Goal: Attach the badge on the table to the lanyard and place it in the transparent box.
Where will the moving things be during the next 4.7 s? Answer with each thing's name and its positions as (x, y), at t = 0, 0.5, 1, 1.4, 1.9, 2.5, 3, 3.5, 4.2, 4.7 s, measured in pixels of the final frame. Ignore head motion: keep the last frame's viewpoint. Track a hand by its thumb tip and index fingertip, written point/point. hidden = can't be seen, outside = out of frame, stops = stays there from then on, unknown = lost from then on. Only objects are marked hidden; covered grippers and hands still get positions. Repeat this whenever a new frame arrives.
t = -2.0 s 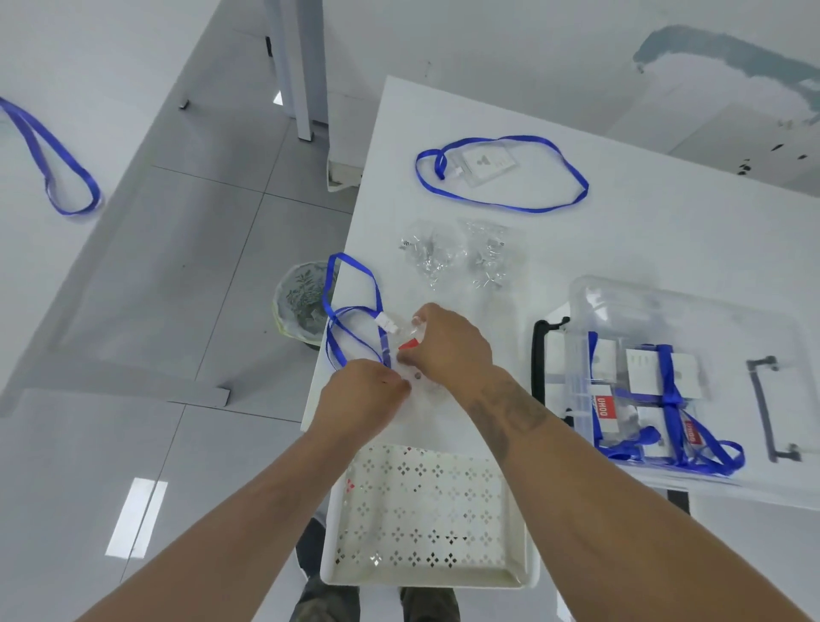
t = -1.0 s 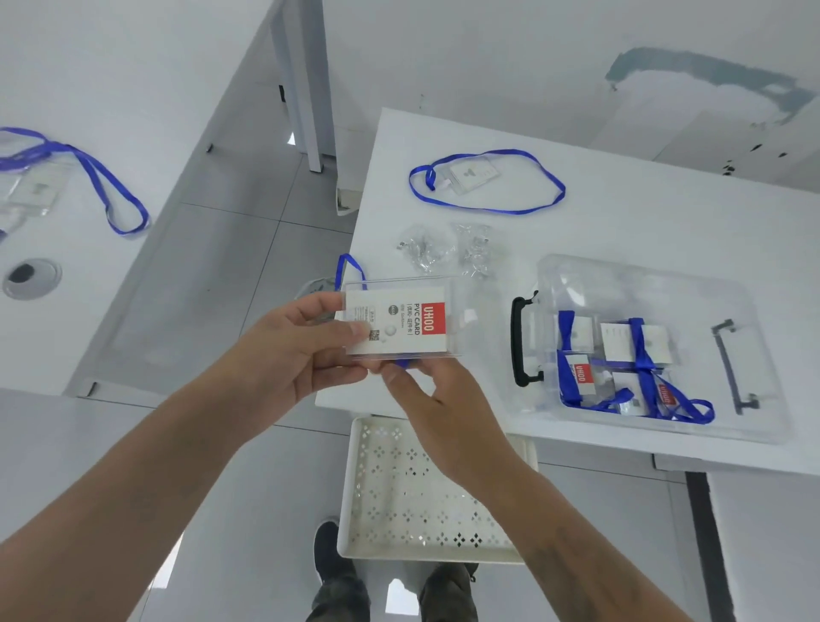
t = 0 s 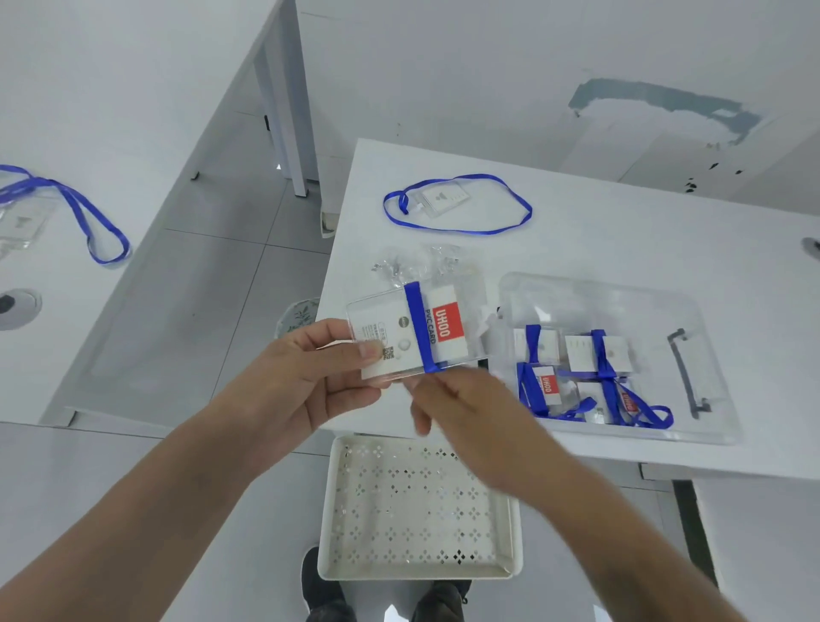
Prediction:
red-label badge with blue lanyard: (413, 330) (478, 427) (533, 364) (637, 366) (619, 404) stops
white portrait badge with blue lanyard: (442, 196) (442, 196) (442, 196) (442, 196) (442, 196) (442, 196) (442, 196) (439, 196) (443, 153) (456, 12)
left hand: (385, 355)/(384, 338) (427, 418)/(422, 411) (485, 374)/(469, 366) (597, 367)/(593, 358) (574, 381)/(569, 392) (576, 296)/(576, 298) (412, 207)/(412, 200) (414, 197)/(421, 187) (426, 138)/(429, 102) outside
right hand: (412, 376)/(426, 428) (488, 337)/(479, 347) (538, 433)/(560, 472) (641, 350)/(645, 340) (625, 377)/(617, 373) (630, 306)/(623, 298) (471, 216)/(473, 215) (437, 193)/(458, 184) (445, 131)/(447, 113) (452, 47)/(487, 2)

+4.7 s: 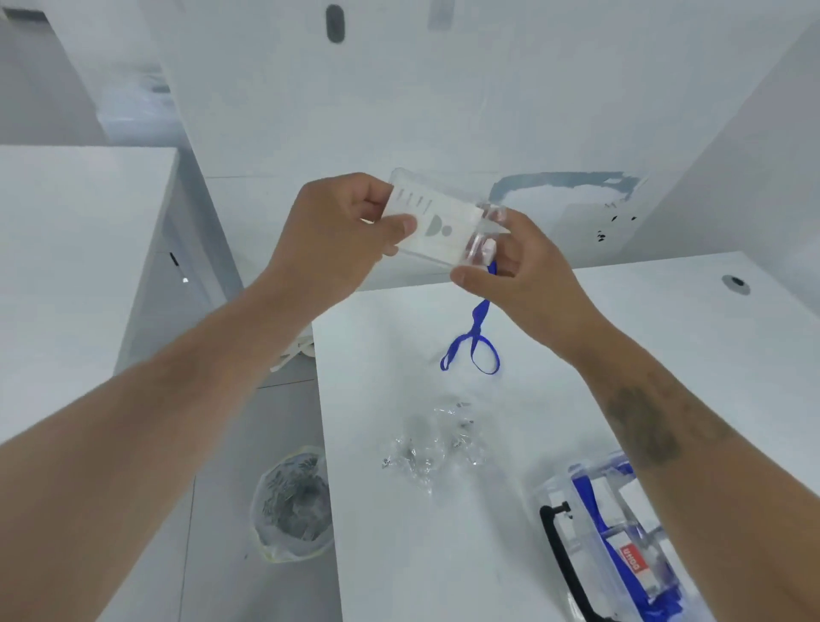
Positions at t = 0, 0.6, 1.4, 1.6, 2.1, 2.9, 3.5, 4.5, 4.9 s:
white portrait badge with blue lanyard: (438, 223) (543, 195) (678, 415) (660, 438) outside (741, 592) (678, 583) (671, 612) (671, 612)
left hand: (412, 220)/(412, 209) (510, 207)/(499, 200) (669, 460)/(610, 405) (616, 451)/(575, 443) outside/(689, 600) (699, 585)/(694, 552) (618, 516)/(636, 535) outside/(684, 589) outside
right hand: (455, 270)/(474, 213) (541, 284)/(510, 266) (700, 409)/(695, 439) (673, 578)/(617, 568) (758, 584)/(777, 605) (758, 571)/(765, 539) (672, 541)/(667, 535) outside/(809, 571) outside

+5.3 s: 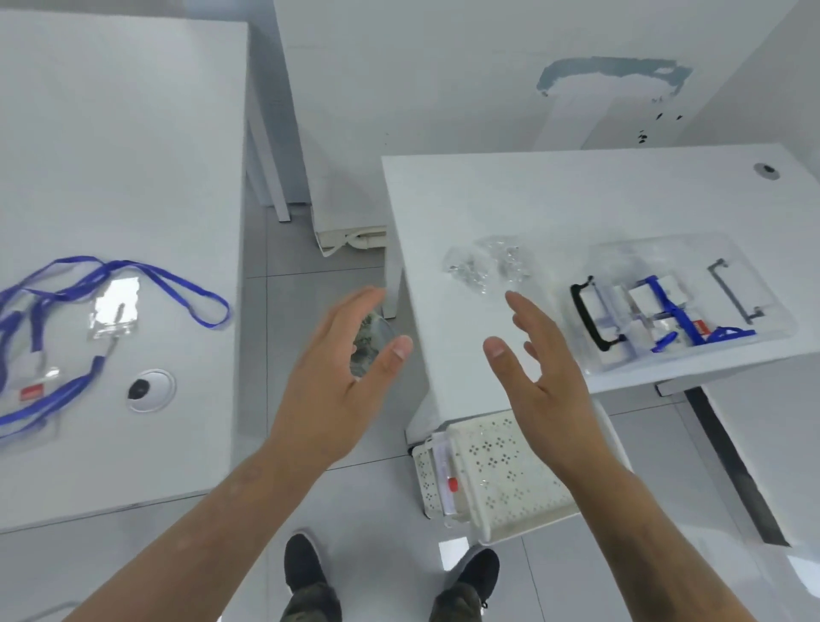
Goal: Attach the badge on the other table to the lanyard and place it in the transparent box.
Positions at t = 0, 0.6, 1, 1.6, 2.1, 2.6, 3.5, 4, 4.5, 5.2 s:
white portrait badge with blue lanyard: (115, 305) (115, 305) (115, 305) (115, 305) (115, 305) (115, 305) (111, 315) (64, 309) (4, 309) outside
left hand: (402, 338)/(385, 288) (305, 346)/(292, 296) (174, 354)/(176, 303) outside outside (44, 334)/(34, 308) (81, 326)/(80, 297) (8, 301)/(29, 292) outside outside
right hand: (496, 338)/(511, 289) (366, 353)/(392, 297) (250, 368)/(283, 312) outside/(35, 325) outside/(13, 333) (78, 323)/(109, 286) (95, 332)/(120, 290) (20, 286)/(16, 262) outside (74, 287)/(49, 299)

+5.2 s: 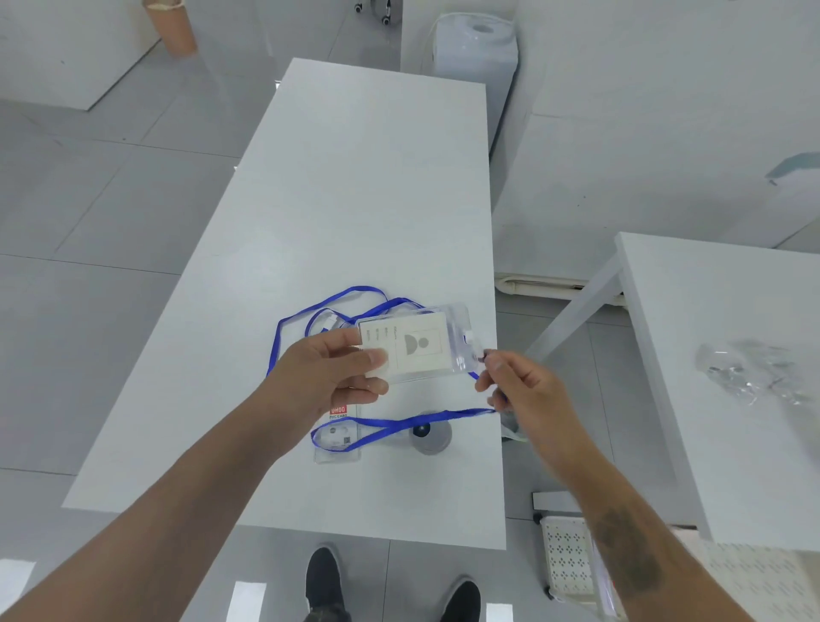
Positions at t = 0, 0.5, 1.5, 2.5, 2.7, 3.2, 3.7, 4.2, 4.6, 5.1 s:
white portrait badge with blue lanyard: (414, 344) (440, 388) (495, 428) (595, 469) (622, 465) outside outside outside outside outside
left hand: (384, 358)/(387, 351) (406, 383)/(411, 377) (457, 437)/(463, 432) (556, 468)/(558, 460) (587, 465)/(588, 451) (819, 503)/outside outside outside outside outside
right hand: (491, 357)/(474, 365) (448, 351)/(441, 360) (516, 413)/(502, 408) (612, 445)/(618, 444) (646, 442)/(646, 439) outside outside outside outside outside

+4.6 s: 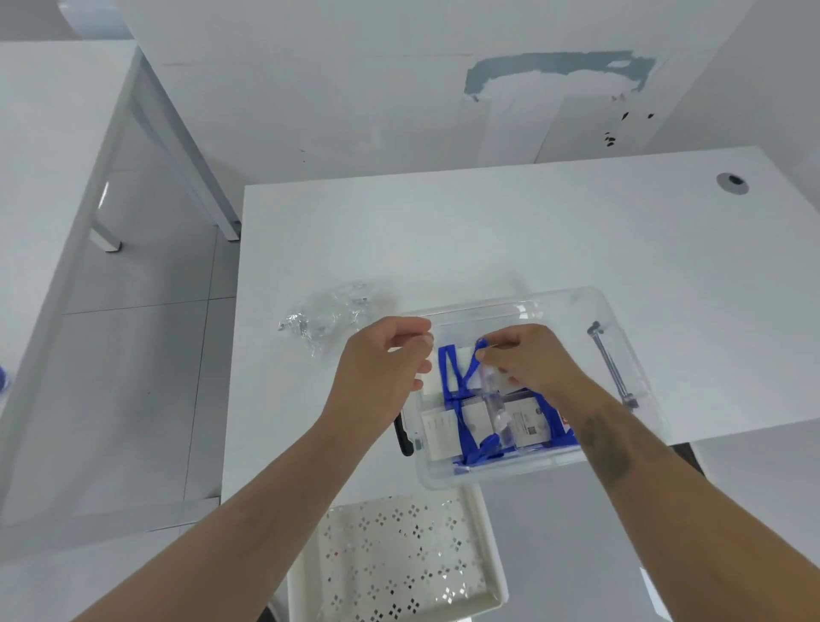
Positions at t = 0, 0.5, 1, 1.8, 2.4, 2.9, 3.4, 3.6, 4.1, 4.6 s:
left hand: (422, 338)/(432, 325) (389, 344)/(397, 333) (192, 402)/(208, 393) outside outside outside outside outside outside outside
right hand: (478, 353)/(479, 344) (489, 326)/(494, 310) (276, 371)/(276, 357) outside outside outside outside outside outside outside

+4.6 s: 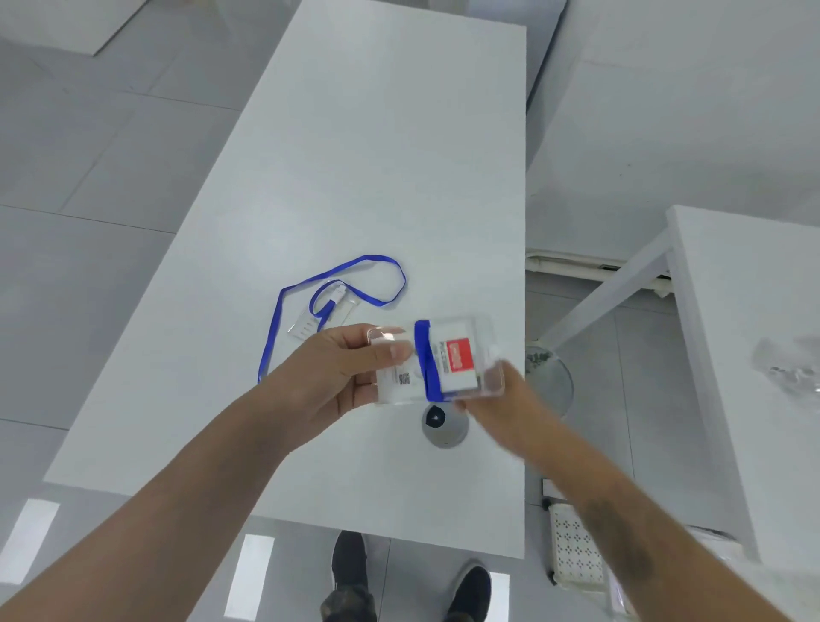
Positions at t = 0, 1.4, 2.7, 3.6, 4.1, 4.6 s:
red-label badge with blue lanyard: (436, 360) (672, 520) outside outside outside outside
left hand: (409, 353)/(418, 344) (655, 503)/(663, 498) outside outside outside outside
right hand: (447, 376)/(441, 401) (712, 508)/(741, 491) outside outside outside outside

